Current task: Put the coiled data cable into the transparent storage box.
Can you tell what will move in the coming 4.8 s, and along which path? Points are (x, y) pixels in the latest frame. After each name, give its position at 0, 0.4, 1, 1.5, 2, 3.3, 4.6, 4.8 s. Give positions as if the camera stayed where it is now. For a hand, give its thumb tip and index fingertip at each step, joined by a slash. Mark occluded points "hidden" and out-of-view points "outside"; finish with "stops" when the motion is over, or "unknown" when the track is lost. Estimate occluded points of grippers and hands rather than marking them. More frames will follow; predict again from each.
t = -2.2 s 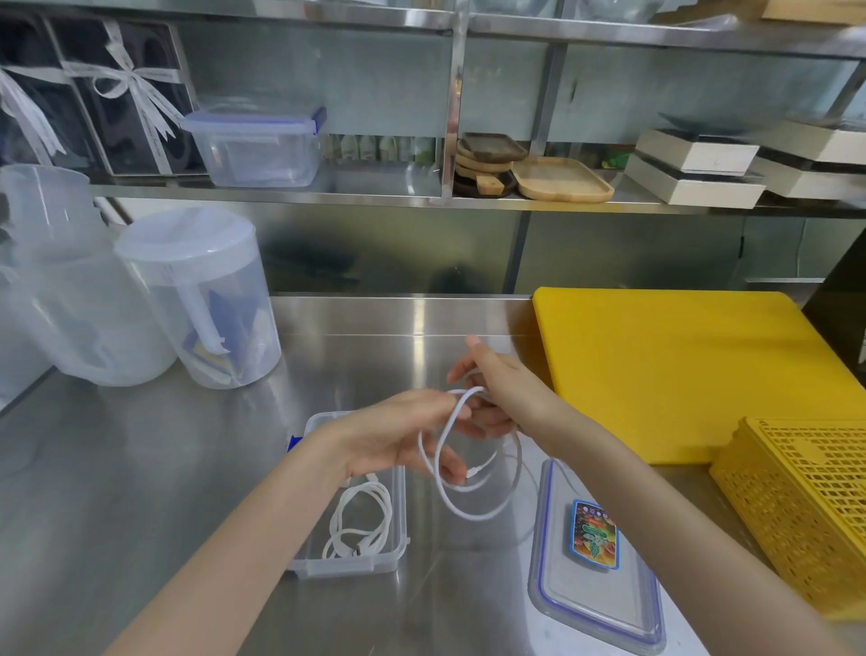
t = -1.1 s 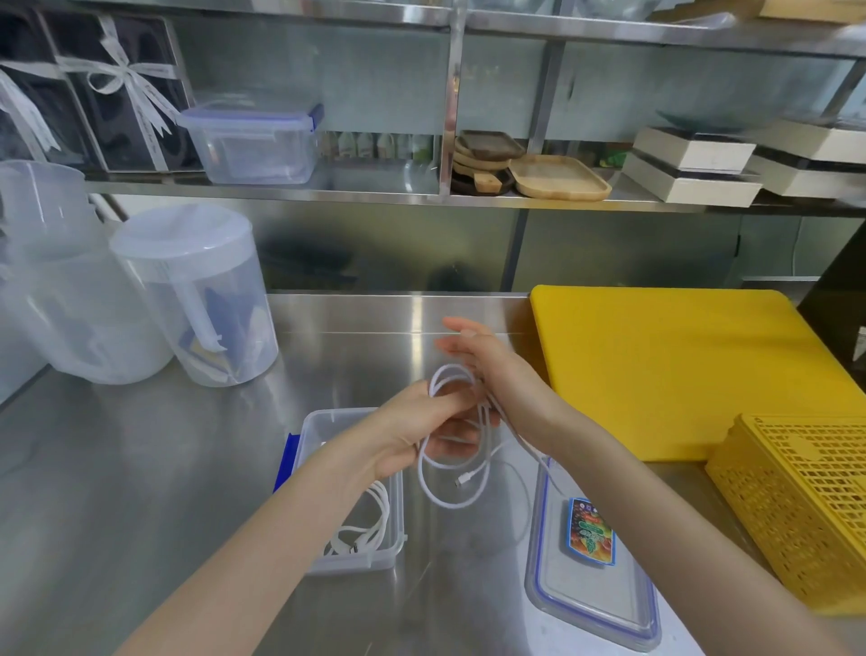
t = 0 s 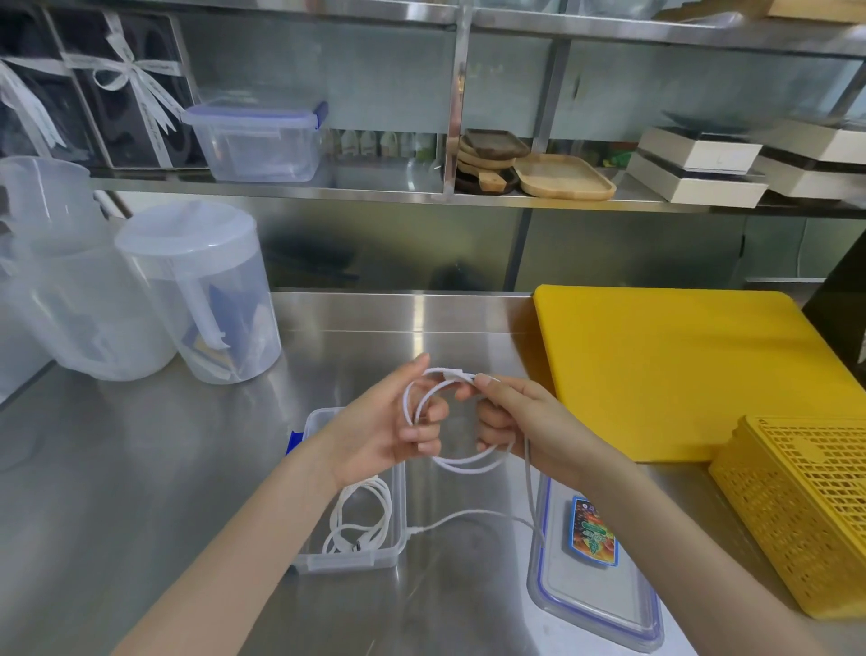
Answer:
white data cable: (456, 422) (461, 427) (459, 432) (456, 426) (451, 405) (402, 386) (377, 313) (384, 286)
left hand: (441, 363)/(463, 395) (438, 366)/(449, 405) (456, 382)/(446, 416) (455, 364)/(451, 407) (445, 343)/(431, 386) (366, 340)/(359, 373) (318, 280)/(338, 308) (318, 254)/(341, 278)
right hand: (471, 375)/(452, 399) (474, 372)/(468, 422) (459, 389)/(478, 431) (471, 383)/(452, 404) (489, 372)/(480, 340) (587, 296)/(558, 325) (434, 416)/(438, 429) (478, 411)/(477, 428)

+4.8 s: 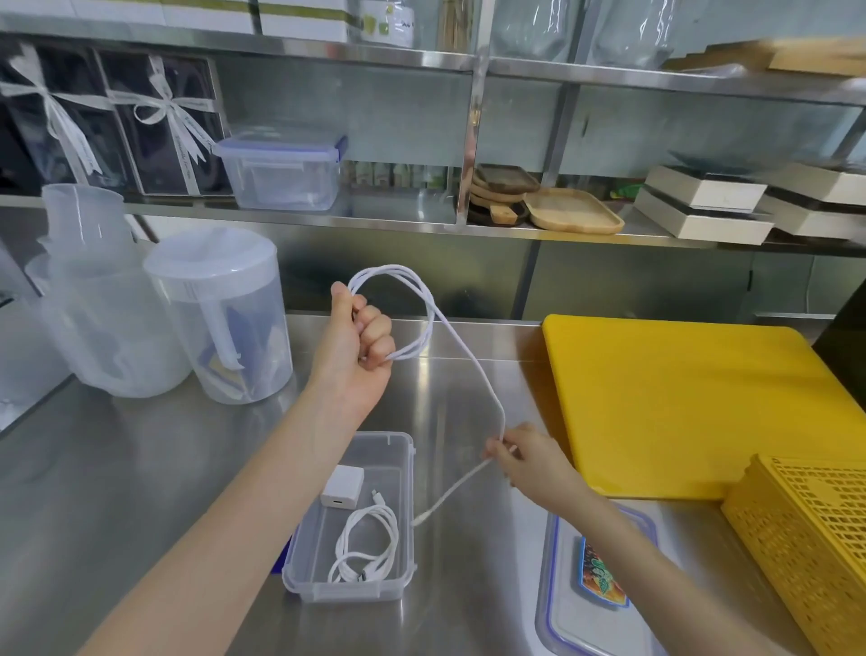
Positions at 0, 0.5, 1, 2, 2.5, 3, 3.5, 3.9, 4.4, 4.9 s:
white data cable: (401, 315) (427, 334) (443, 351) (354, 305) (425, 343) (458, 372) (469, 394) (470, 381) (506, 369) (475, 431)
left hand: (340, 284)/(362, 309) (368, 300)/(388, 331) (392, 311)/(404, 352) (306, 271)/(330, 297) (377, 303)/(386, 342) (433, 321)/(421, 363) (457, 333)/(449, 371) (433, 329)/(458, 344) (429, 360)/(437, 407) (321, 331)/(338, 325)
right hand: (488, 440)/(487, 457) (533, 379)/(512, 381) (464, 383)/(458, 388) (475, 523)/(456, 544) (486, 490)/(452, 414) (480, 324)/(469, 315) (462, 327)/(458, 334) (481, 318)/(466, 318) (528, 315)/(515, 316) (483, 371)/(462, 376)

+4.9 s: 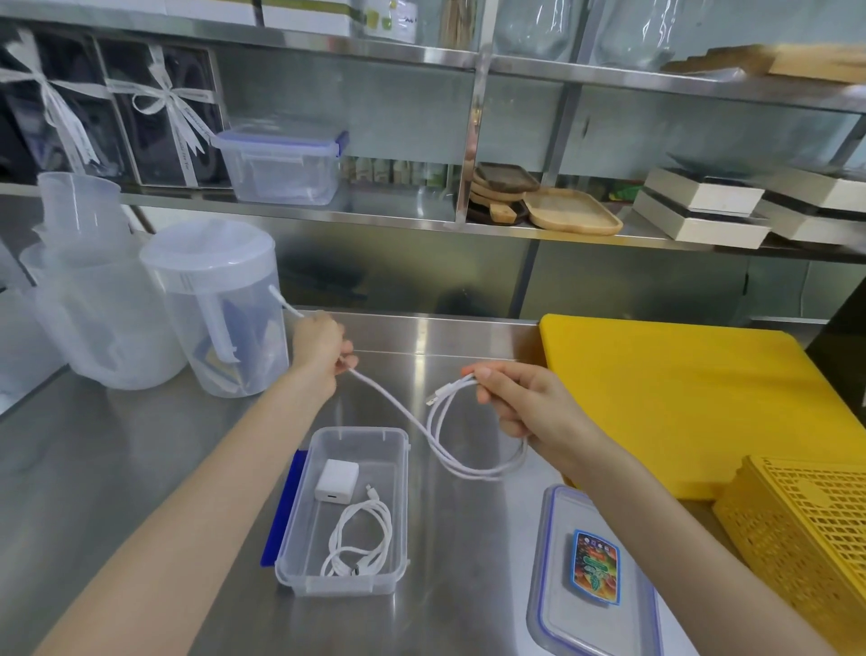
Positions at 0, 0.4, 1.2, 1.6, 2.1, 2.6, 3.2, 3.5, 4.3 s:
white data cable: (471, 429) (471, 431) (456, 411) (463, 424) (441, 416) (431, 388) (441, 381) (448, 385) (406, 391)
left hand: (319, 326)/(335, 321) (404, 359)/(411, 374) (457, 366)/(450, 394) (455, 392)/(474, 391) (425, 387)/(444, 388) (409, 354)/(427, 370) (414, 350)/(425, 337) (417, 353)/(426, 328) (373, 362)/(382, 354)
right hand: (480, 368)/(459, 373) (475, 365)/(455, 370) (471, 361)/(454, 358) (469, 360)/(466, 371) (561, 313)/(566, 311) (524, 368)/(523, 357) (460, 367)/(442, 377) (444, 401)/(453, 375) (486, 425)/(464, 440)

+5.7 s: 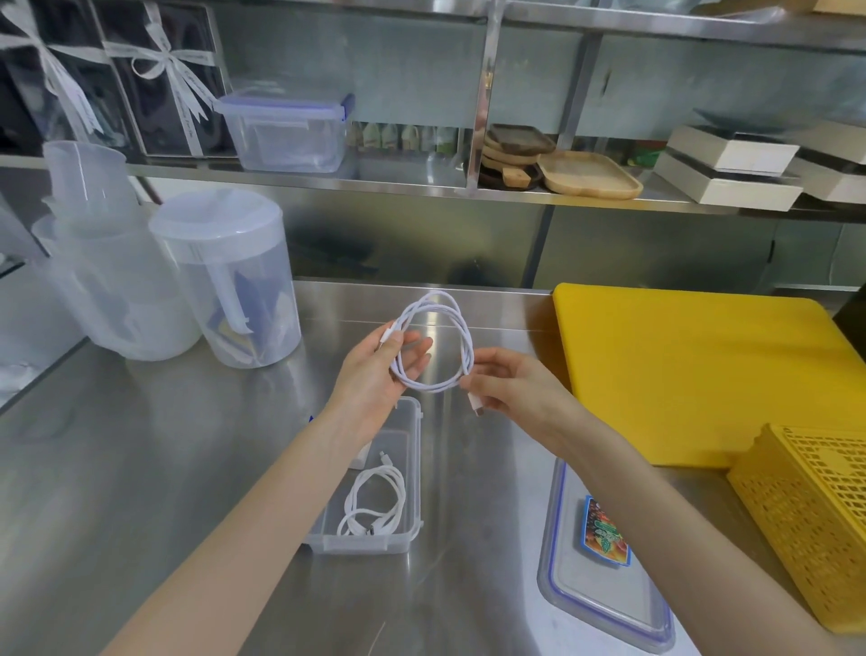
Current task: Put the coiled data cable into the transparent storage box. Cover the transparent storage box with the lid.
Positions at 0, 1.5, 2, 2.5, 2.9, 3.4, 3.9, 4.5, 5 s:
white data cable: (432, 342) (376, 487) (383, 489) (389, 508) (372, 491) (372, 491) (372, 491) (372, 491) hidden
clear blue-rimmed lid with colorful label: (606, 548) (606, 548) (606, 548) (606, 548) (606, 548) (612, 544) (602, 539) (548, 487) (417, 464)
left hand: (398, 329)/(412, 321) (344, 480)/(350, 468) (356, 479)/(355, 476) (403, 452)/(400, 441) (504, 477)/(498, 449) (580, 537)/(565, 499) (566, 542)/(550, 510) (493, 501)/(488, 470) (365, 481)/(366, 454)
right hand: (456, 376)/(453, 361) (416, 486)/(403, 475) (406, 486)/(398, 470) (433, 477)/(432, 437) (547, 504)/(551, 460) (641, 558)/(652, 515) (644, 566)/(649, 527) (599, 500)/(596, 469) (476, 471)/(468, 440)

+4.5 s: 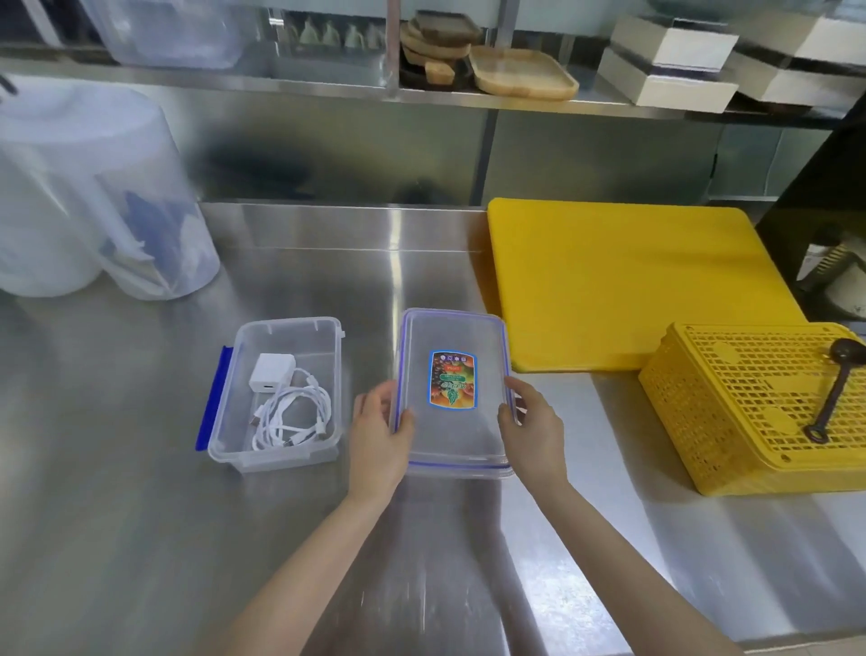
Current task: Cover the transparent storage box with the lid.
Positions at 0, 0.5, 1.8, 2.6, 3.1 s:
clear blue-rimmed lid with colorful label: (453, 390) (321, 376) (278, 389) (293, 390) (296, 390)
left hand: (400, 407)/(397, 379) (262, 394)/(263, 369) (225, 412)/(220, 388) (241, 404)/(239, 378) (247, 405)/(236, 408)
right hand: (502, 399)/(503, 371) (381, 379)/(375, 351) (330, 390)/(331, 374) (336, 395)/(350, 373) (338, 395)/(351, 373)

